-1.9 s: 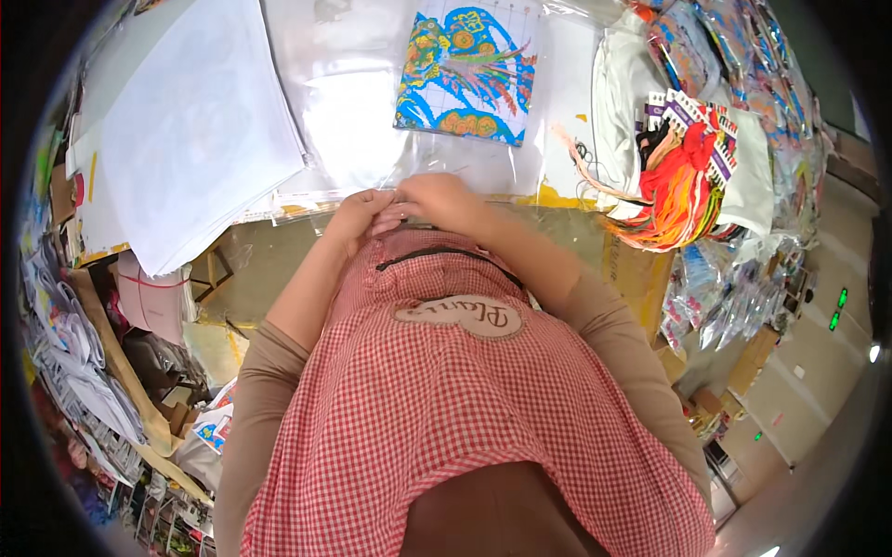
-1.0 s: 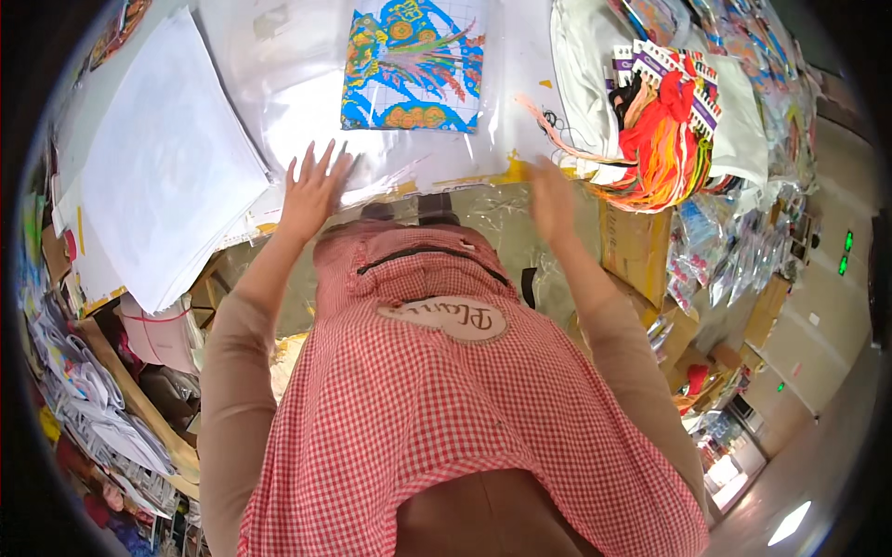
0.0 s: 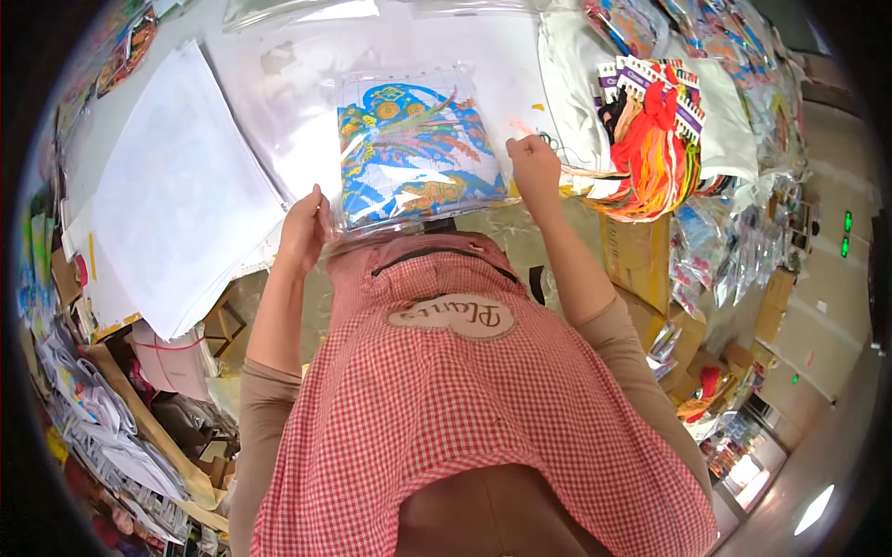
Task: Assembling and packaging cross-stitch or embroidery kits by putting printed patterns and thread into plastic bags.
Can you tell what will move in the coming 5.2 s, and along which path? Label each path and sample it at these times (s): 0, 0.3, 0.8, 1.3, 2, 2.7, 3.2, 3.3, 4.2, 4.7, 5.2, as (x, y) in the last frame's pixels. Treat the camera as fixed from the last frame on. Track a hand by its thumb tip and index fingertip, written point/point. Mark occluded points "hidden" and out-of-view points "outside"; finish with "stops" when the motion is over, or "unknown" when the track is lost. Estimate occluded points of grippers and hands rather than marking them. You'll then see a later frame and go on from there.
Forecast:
blue cross-stitch kit in clear bag: (415, 153) (417, 153) (557, 176) (677, 335) hidden hidden hidden hidden hidden hidden hidden
white canvas with blue printed pattern: (181, 192) (181, 192) (181, 192) (181, 192) (158, 199) (165, 169) (340, 155) (336, 163) (353, 157) (354, 146) (363, 139)
card of colorful embroidery threads: (652, 139) (652, 139) (652, 139) (652, 139) (652, 139) (652, 139) (652, 139) (652, 139) (652, 139) (650, 133) (634, 200)
left hand: (317, 188)/(322, 213) (325, 191)/(344, 197) (425, 147)/(426, 157) (349, 169)/(341, 152) (263, 200)/(244, 184) (238, 155)/(239, 151) (390, 211)/(386, 156) (369, 222)/(364, 171) (371, 214)/(340, 178) (370, 195)/(335, 163) (439, 138)/(417, 96)
right hand: (510, 144)/(516, 153) (472, 118)/(478, 122) (617, 212)/(613, 196) (668, 361)/(664, 350) (516, 236)/(520, 224) (474, 189)/(482, 161) (489, 164)/(492, 165) (491, 157)/(496, 159) (479, 129)/(485, 104) (664, 111)/(681, 93) (657, 204)/(652, 189)

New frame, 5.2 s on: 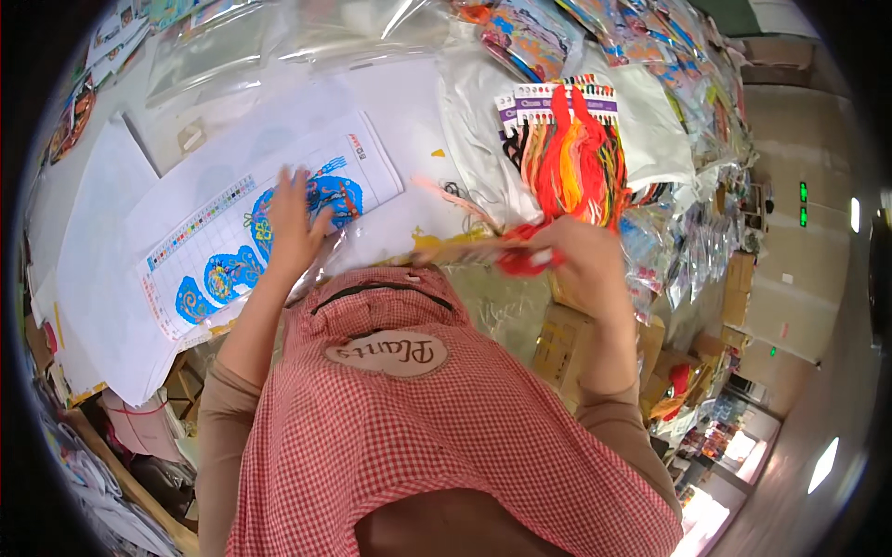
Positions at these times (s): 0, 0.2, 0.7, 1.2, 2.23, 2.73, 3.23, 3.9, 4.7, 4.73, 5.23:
white canvas with blue printed pattern: (262, 220) (248, 219) (248, 219) (244, 247) (237, 248) (251, 232) (248, 229) (256, 228) (330, 192) (333, 192) (406, 228)
card of colorful embroidery threads: (523, 251) (361, 365) (302, 224) (235, 230) hidden hidden hidden hidden hidden hidden hidden
clear plastic bag: hidden hidden hidden hidden hidden (175, 259) (175, 259) (175, 259) (175, 259) (175, 259) (242, 202)
left hand: (329, 210)/(303, 171) (443, 235)/(445, 182) (220, 321)/(225, 299) (170, 316)/(174, 315) (260, 325)/(252, 309) (223, 297)/(225, 289) (223, 272)/(227, 267) (232, 274)/(234, 266) (348, 255)/(329, 215) (357, 262)/(341, 221) (287, 238)/(265, 205)
right hand: (543, 255)/(533, 240) (387, 348)/(367, 333) (521, 77)/(532, 67) (340, 162)/(357, 139) (307, 273)/(275, 260) (329, 253)/(297, 234) (225, 403)/(165, 365) (272, 448)/(214, 402) (337, 187)/(354, 167) (356, 184)/(367, 171) (441, 217)/(447, 216)

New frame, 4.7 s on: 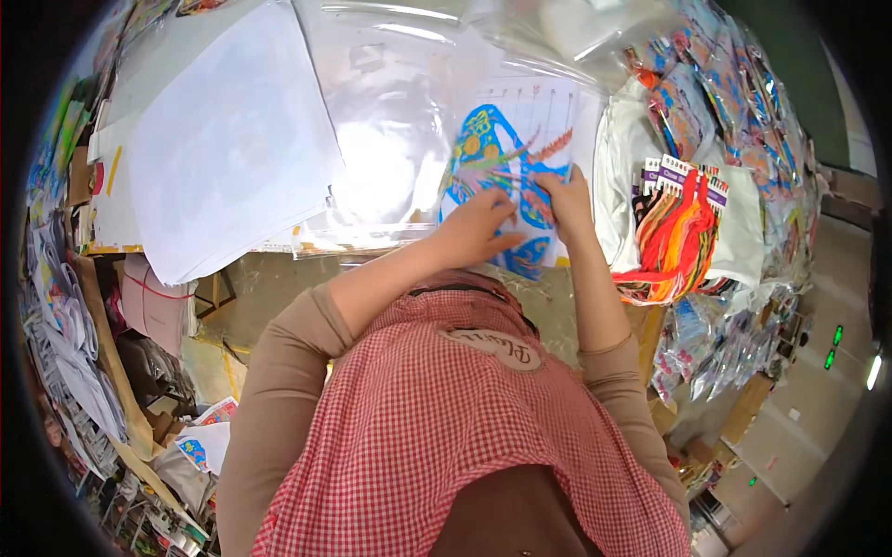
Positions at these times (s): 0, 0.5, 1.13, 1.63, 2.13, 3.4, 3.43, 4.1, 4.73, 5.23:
white canvas with blue printed pattern: (510, 174) (529, 234) (472, 214) (432, 228) (437, 226) (469, 178) (471, 169) (477, 121) (484, 124) (479, 131)
clear plastic bag: (387, 139) (413, 139) (410, 90) (422, 79) (421, 97) (480, 153) (481, 151) (479, 146) (484, 151) (470, 158)
left hand: (512, 243)/(513, 202) (426, 193)/(419, 154) (382, 159)/(379, 153) (435, 136)/(429, 139) (371, 172)/(363, 171) (380, 262)/(380, 257) (379, 260)/(380, 255) (394, 241)/(394, 236) (397, 234)/(405, 237) (366, 222)/(366, 206)
right hand: (537, 178)/(544, 171) (567, 237)/(568, 238) (510, 225)/(516, 206) (462, 217)/(475, 194) (469, 163)/(492, 166) (511, 279)/(516, 278) (511, 280)/(517, 281) (501, 223)/(502, 219) (434, 275)/(436, 265) (560, 312)/(567, 301)

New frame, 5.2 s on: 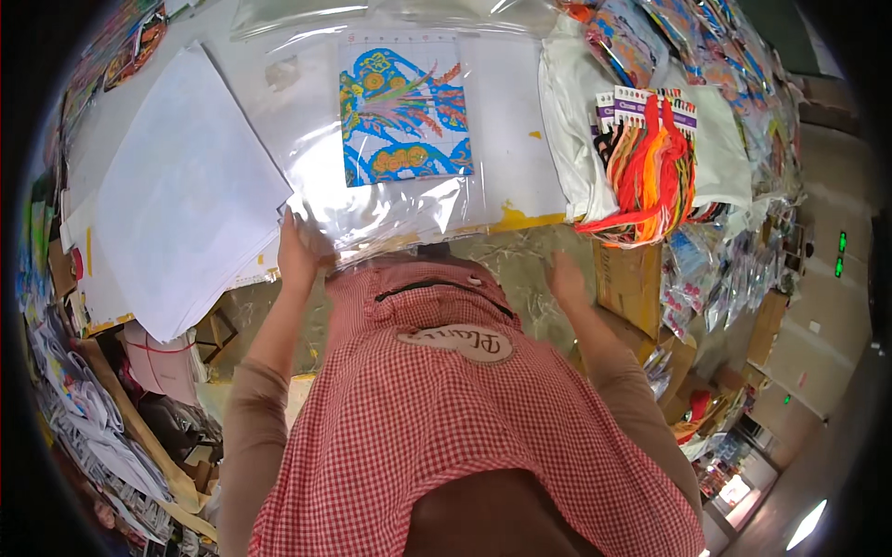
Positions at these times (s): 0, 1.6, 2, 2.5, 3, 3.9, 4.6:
white canvas with blue printed pattern: (406, 111) (665, 373) hidden hidden hidden hidden hidden
clear plastic bag: (401, 142) (665, 373) hidden hidden hidden hidden hidden
white canvas with blue printed pattern: (184, 195) (184, 195) (172, 197) (163, 201) (283, 183) (338, 167) (349, 161)
left hand: (319, 235)/(315, 219) (314, 170)/(305, 150) (261, 210)/(245, 184) (249, 178)/(245, 180) (404, 236)/(400, 215) (349, 220)/(323, 197) (354, 216)/(327, 191)
right hand: (546, 272)/(552, 259) (665, 394)/(662, 388) (565, 240)/(555, 241) (526, 237)/(521, 237) (442, 210)/(429, 192) (443, 212)/(435, 181) (667, 118)/(671, 104)

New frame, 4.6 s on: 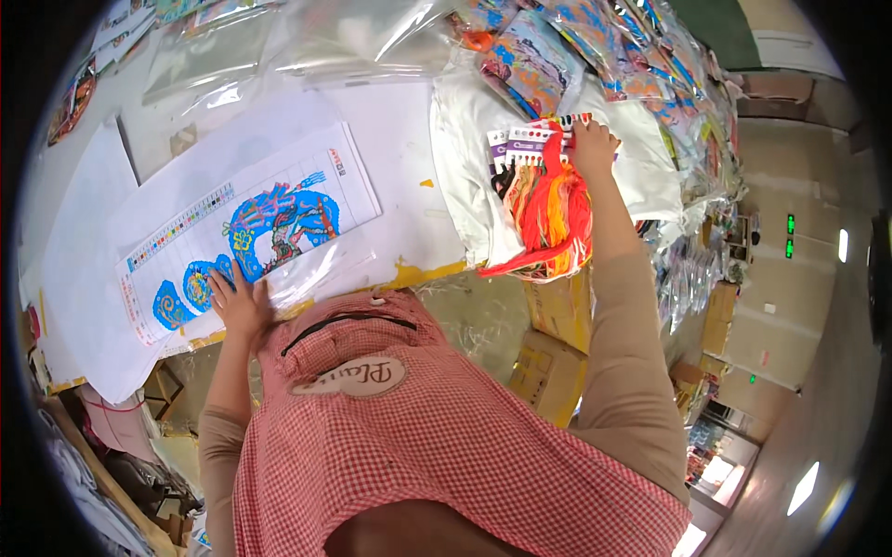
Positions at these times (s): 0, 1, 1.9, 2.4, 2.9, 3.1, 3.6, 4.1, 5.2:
white canvas with blue printed pattern: (248, 230) (241, 237) (194, 260) (238, 236) (246, 239) (244, 242) (249, 245) (260, 238) (226, 246)
card of colorful embroidery threads: (544, 195) (658, 175) (254, 275) (237, 228) (232, 235) (232, 235) (232, 235) (247, 235) hidden
left hand: (259, 284)/(231, 261) (295, 239)/(278, 206) (187, 358)/(201, 332) (150, 297)/(158, 295) (190, 308)/(206, 302) (227, 295)/(249, 297) (177, 344)/(180, 342) (218, 332)/(199, 310) (233, 314)/(215, 290)
right hand: (573, 146)/(577, 131) (774, 172)/(771, 151) (456, 67)/(466, 58) (341, 174)/(355, 157) (308, 253)/(304, 242) (308, 248)/(303, 244) (323, 250)/(317, 252) (322, 261)/(323, 252) (313, 284)/(270, 266)

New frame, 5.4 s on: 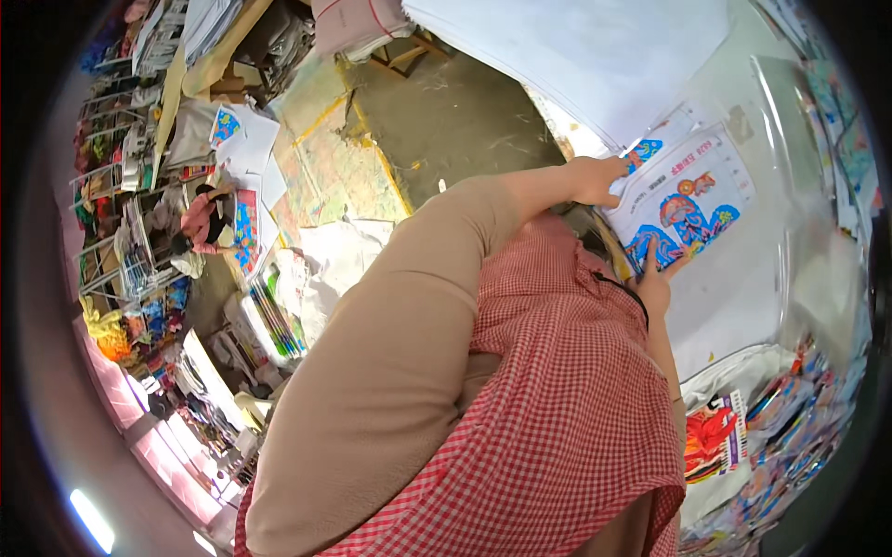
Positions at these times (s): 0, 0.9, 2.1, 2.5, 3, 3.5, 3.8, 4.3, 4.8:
white canvas with blue printed pattern: (676, 195) (690, 198) (683, 371) (640, 284) (656, 276) (648, 265) (639, 266) (698, 255) (726, 247)
clear plastic bag: hidden hidden (689, 214) (725, 223) (723, 225) (707, 236) (657, 263) (696, 259) (710, 257)
left hand: (617, 201)/(625, 172) (658, 189)/(655, 152) (658, 236)/(678, 238) (723, 256)/(721, 248) (693, 270)/(702, 272) (671, 185)/(665, 179) (588, 227)/(591, 224) (611, 240)/(608, 230) (611, 237)/(604, 227)
right hand: (641, 280)/(657, 238) (656, 264)/(677, 236) (677, 418)/(689, 416) (670, 314)/(675, 314) (701, 283)/(703, 303) (681, 304)/(675, 305) (586, 347)/(595, 344) (610, 341)/(610, 348) (624, 321)/(618, 330)

